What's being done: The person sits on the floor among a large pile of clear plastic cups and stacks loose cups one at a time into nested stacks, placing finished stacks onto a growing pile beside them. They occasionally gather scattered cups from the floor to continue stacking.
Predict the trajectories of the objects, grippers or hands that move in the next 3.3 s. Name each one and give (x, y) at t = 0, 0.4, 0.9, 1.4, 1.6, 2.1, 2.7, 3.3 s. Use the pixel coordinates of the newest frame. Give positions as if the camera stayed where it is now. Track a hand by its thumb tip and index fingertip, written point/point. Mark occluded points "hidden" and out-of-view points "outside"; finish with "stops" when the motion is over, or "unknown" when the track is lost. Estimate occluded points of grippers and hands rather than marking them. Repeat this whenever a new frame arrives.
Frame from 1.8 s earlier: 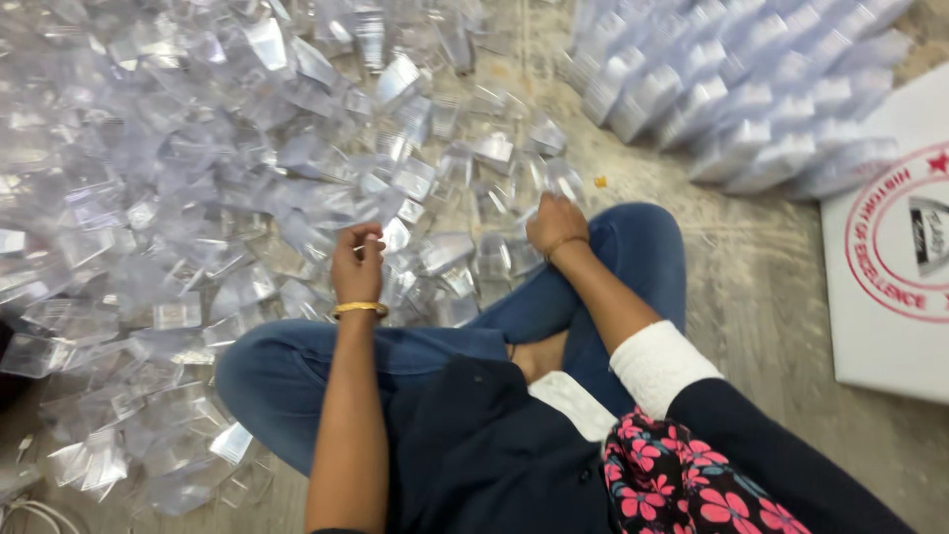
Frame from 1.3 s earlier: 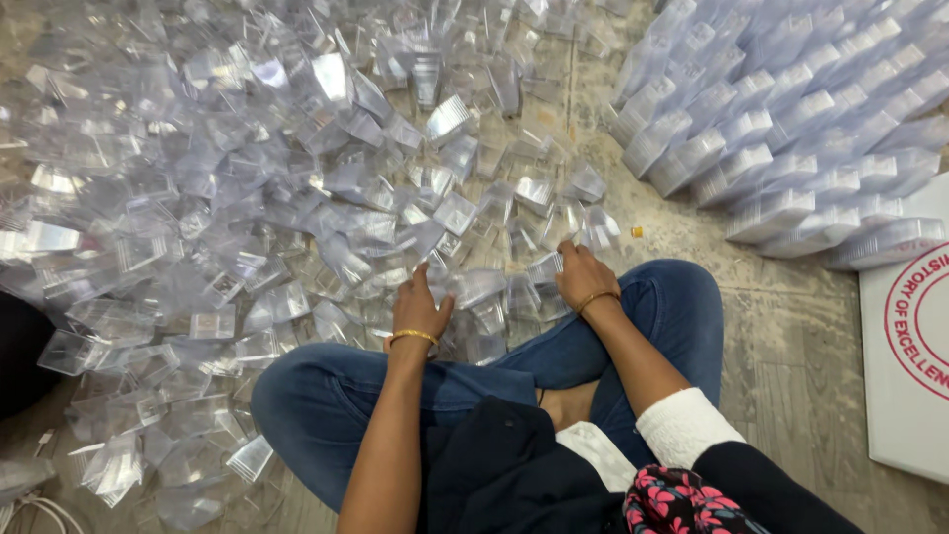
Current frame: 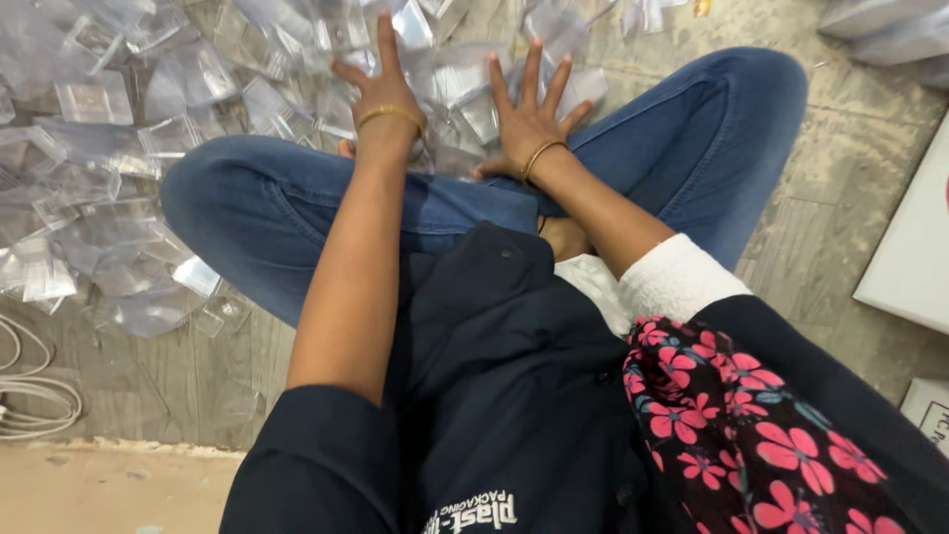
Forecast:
pile of loose clear plastic cups: (222, 82) (228, 81) (207, 38) outside outside outside outside outside
left hand: (403, 117)/(372, 4) (402, 88)/outside (345, 2)/outside (225, 133)/(179, 88) (363, 211)/(348, 169) (156, 55)/(126, 3) (311, 152)/(300, 100) (215, 82)/(234, 64)
right hand: (478, 180)/(491, 54) (458, 137)/(486, 5) (451, 185)/(462, 98) (410, 53)/outside (460, 123)/(453, 85) (465, 98)/(460, 69) (434, 140)/(379, 112) (367, 85)/(341, 61)

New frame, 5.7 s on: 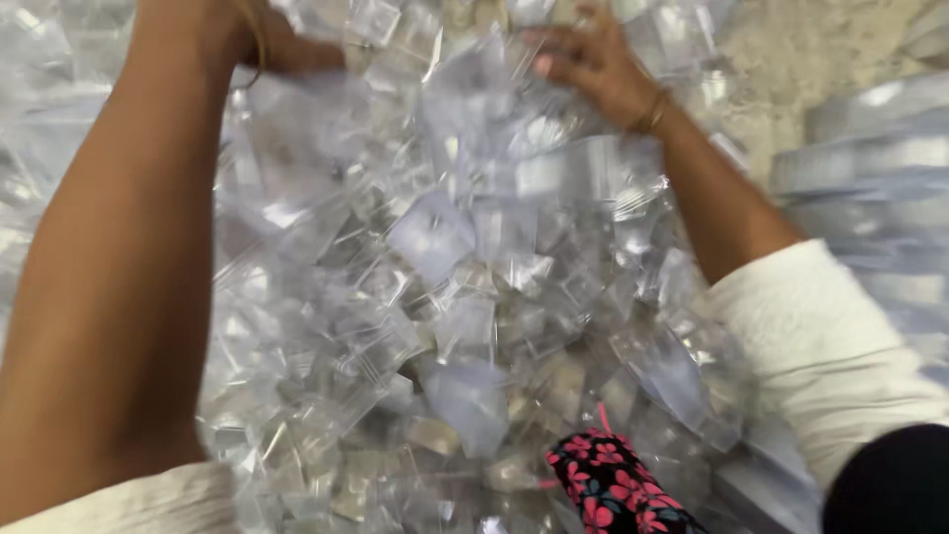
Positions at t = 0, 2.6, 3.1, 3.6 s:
pile of loose clear plastic cups: (415, 282) (339, 411) (236, 491) (268, 461)
left hand: (348, 80)/(287, 69) (335, 281)/(332, 219) outside outside
right hand: (533, 67)/(528, 32) (445, 289)/(408, 193) (574, 436)/(529, 422) (614, 69)/(605, 71)

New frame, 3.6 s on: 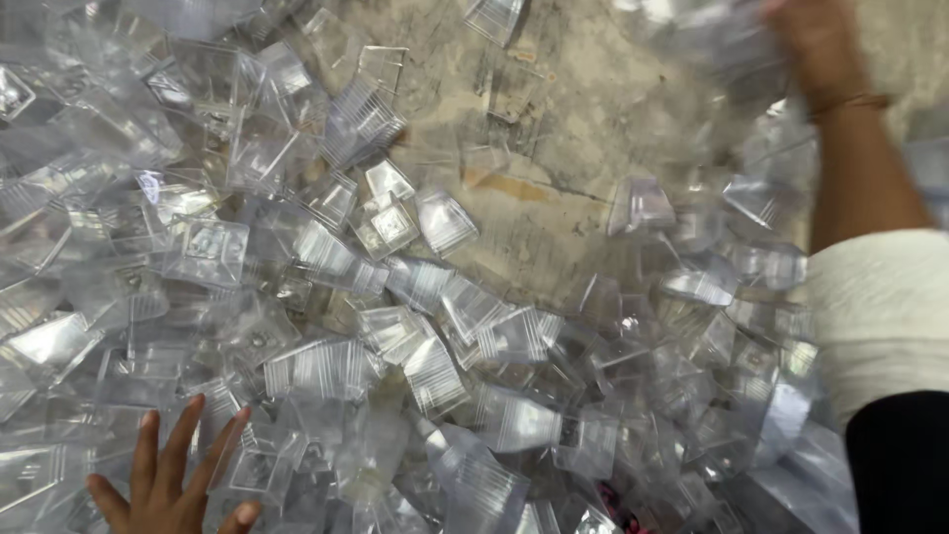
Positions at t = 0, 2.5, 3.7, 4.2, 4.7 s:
pile of loose clear plastic cups: (297, 341) (333, 347) (263, 377) (288, 420) (234, 436)
right hand: (723, 27)/(709, 31) (568, 231)/(599, 170) outside (631, 164)/(645, 131) (449, 402)/(454, 319)

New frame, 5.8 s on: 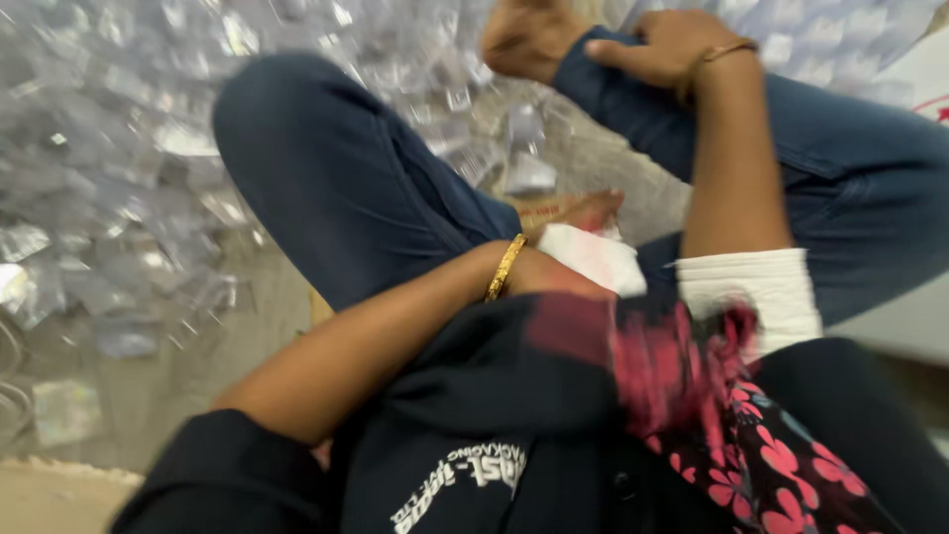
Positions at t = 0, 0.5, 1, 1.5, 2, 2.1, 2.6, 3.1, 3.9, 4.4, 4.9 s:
clear plastic cup: hidden hidden hidden hidden hidden hidden hidden hidden (520, 60) (515, 26) hidden
right hand: (588, 59)/(640, 53) (446, 211)/(470, 189) (436, 206)/(460, 198) (518, 132)/(519, 109) (513, 112)/(516, 104) (513, 104)/(517, 99) (489, 188)/(491, 135) (476, 113)/(483, 94) (534, 45)/(546, 37) (508, 46)/(526, 22) (462, 40)/(457, 16)

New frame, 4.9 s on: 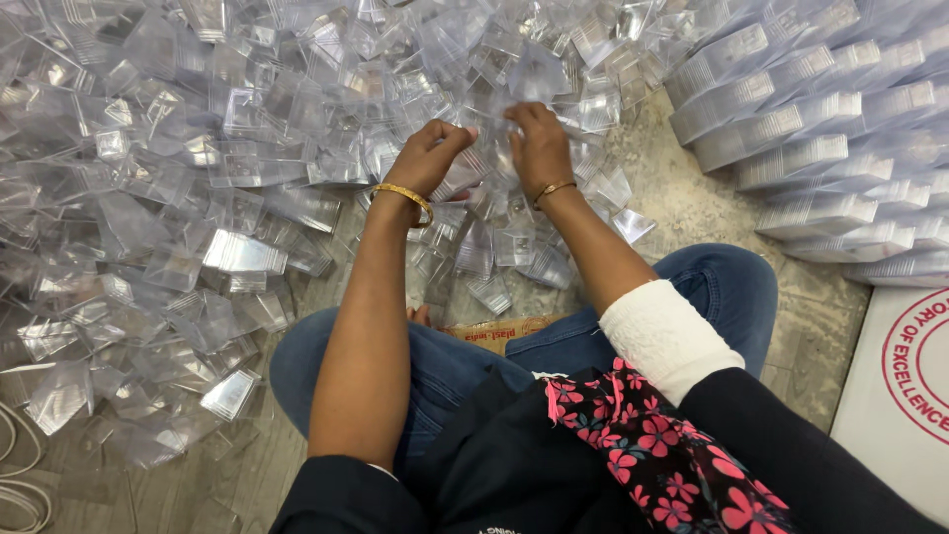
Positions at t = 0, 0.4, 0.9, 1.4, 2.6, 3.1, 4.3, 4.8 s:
short stack of nested clear cups: (461, 171) (468, 175) (473, 238) (517, 242) (524, 240) (516, 212) (550, 211) (556, 217)
clear plastic cup: hidden (565, 204) (578, 207) (540, 230) hidden hidden hidden hidden
clear plastic cup: hidden hidden hidden hidden hidden (594, 146) (570, 202) (576, 211)
left hand: (473, 131)/(463, 147) (484, 143)/(474, 162) (485, 199)/(485, 193) (520, 222)/(539, 203) (529, 216)/(544, 201) (511, 189)/(536, 171) (565, 241)/(568, 169) (564, 247)/(572, 182)
right hand: (512, 130)/(509, 107) (581, 190)/(583, 182) (600, 191)/(598, 182) (554, 216)/(544, 204) (563, 201)/(562, 188) (612, 141)/(630, 130) (596, 208)/(586, 205) (603, 212)/(592, 208)

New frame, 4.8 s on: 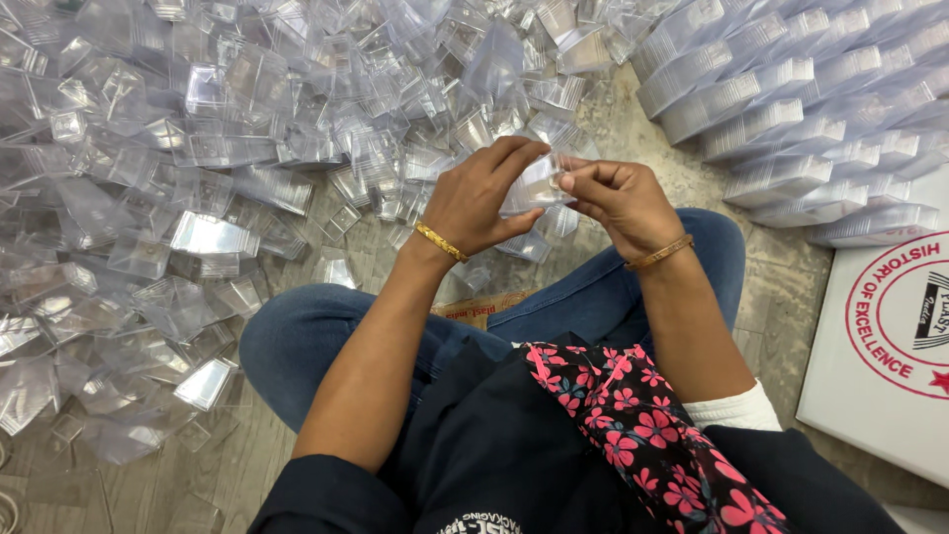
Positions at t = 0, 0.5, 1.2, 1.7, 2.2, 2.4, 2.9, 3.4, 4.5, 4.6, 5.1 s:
short stack of nested clear cups: (528, 185) (525, 198) (480, 149) (451, 124) (429, 139) (427, 133) (492, 203) (477, 192) (484, 201) (485, 203) (456, 169)
clear plastic cup: hidden hidden hidden hidden (412, 231) (423, 210) (512, 187) hidden hidden hidden hidden
clear plastic cup: hidden hidden hidden hidden hidden hidden (604, 159) (606, 162) (509, 177) (505, 183) hidden
left hand: (536, 214)/(541, 146) (539, 224)/(553, 154) (510, 168)/(488, 102) (478, 128)/(453, 80) (418, 100)/(419, 79) (408, 97)/(424, 85) (496, 171)/(508, 165) (485, 162)/(496, 157) (491, 174)/(502, 147) (493, 176)/(508, 154) (446, 122)/(451, 130)
right hand: (573, 179)/(564, 177) (573, 185)/(558, 184) (543, 252)/(547, 211) (496, 277)/(498, 228) (430, 265)/(416, 251) (425, 253)/(419, 244) (534, 171)/(520, 155) (623, 178)/(623, 164) (537, 157)/(512, 167) (534, 162)/(504, 170) (523, 179)/(546, 134)

